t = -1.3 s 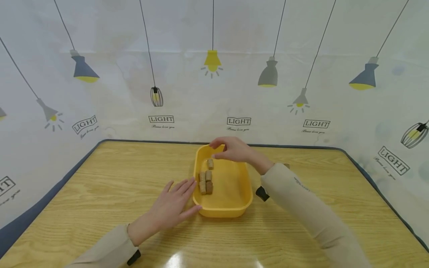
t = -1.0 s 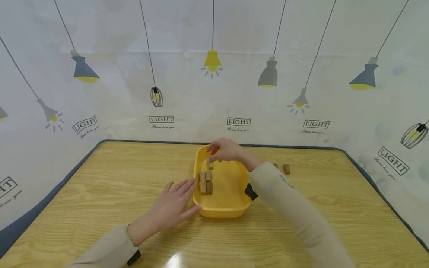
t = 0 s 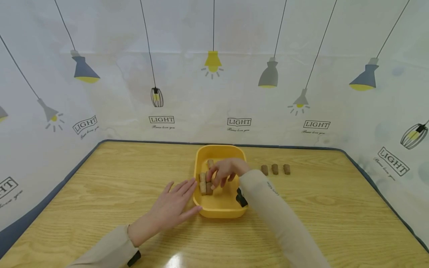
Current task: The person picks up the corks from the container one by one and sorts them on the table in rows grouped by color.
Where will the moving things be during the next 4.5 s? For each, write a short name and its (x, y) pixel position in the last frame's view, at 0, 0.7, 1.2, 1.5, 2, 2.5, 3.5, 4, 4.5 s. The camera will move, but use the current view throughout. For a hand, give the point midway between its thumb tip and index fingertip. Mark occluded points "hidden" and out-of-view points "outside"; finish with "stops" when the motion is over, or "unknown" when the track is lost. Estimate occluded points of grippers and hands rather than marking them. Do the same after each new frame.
dark brown cork: (209, 189) (209, 189) (209, 189) (209, 189) (211, 189) (214, 178) (252, 157) (281, 160) (300, 168)
right hand: (211, 182) (210, 185) (209, 186) (209, 186) (210, 186) (213, 177) (251, 156) (278, 159) (296, 166)

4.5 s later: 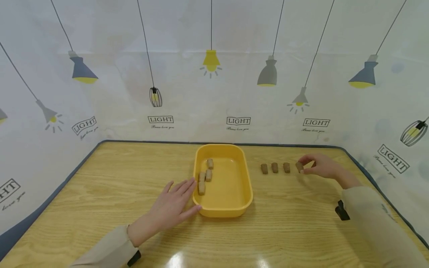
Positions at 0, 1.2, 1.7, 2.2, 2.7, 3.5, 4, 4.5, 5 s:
right hand: (295, 165) (294, 165) (294, 165) (295, 163) (286, 151) (252, 144) (231, 142) (214, 143) (208, 149)

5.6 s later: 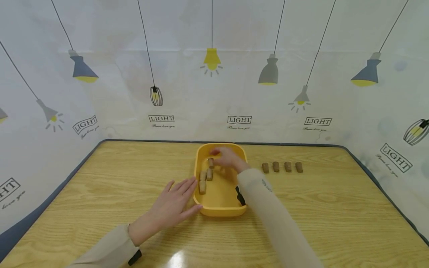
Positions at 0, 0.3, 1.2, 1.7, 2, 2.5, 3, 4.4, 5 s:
light tan cork: (211, 163) (211, 163) (211, 162) (211, 153) (213, 149) (226, 151) (240, 154) (270, 186) (270, 185)
right hand: (212, 157) (212, 159) (212, 160) (211, 151) (212, 148) (225, 151) (238, 153) (266, 181) (267, 182)

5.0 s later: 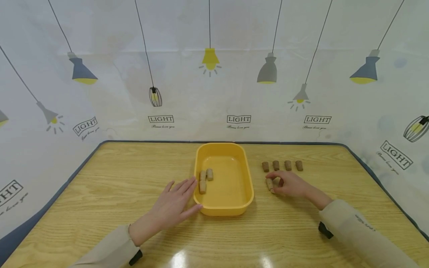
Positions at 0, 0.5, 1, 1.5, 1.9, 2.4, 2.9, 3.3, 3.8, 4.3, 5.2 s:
right hand: (267, 181) (268, 178) (260, 162) (248, 150) (234, 146) (220, 146) (211, 154) (210, 161) (211, 168) (211, 172) (211, 166)

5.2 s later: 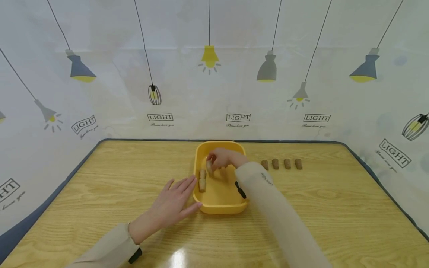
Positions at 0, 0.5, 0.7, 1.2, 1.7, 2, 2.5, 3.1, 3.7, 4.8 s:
light tan cork: (209, 167) (210, 158) (214, 158) (226, 157) (240, 157) (253, 157) (273, 165) (281, 178) stops
right hand: (211, 165) (211, 158) (216, 157) (226, 157) (239, 157) (251, 156) (270, 163) (278, 175) (278, 178) (278, 168)

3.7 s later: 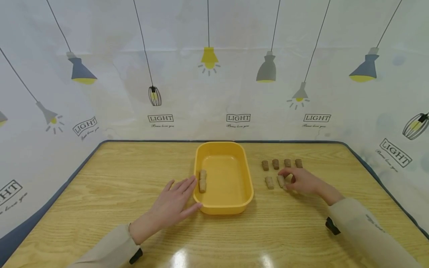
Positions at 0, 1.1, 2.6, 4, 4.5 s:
right hand: (278, 178) (278, 169) (225, 146) (205, 163) (203, 170)

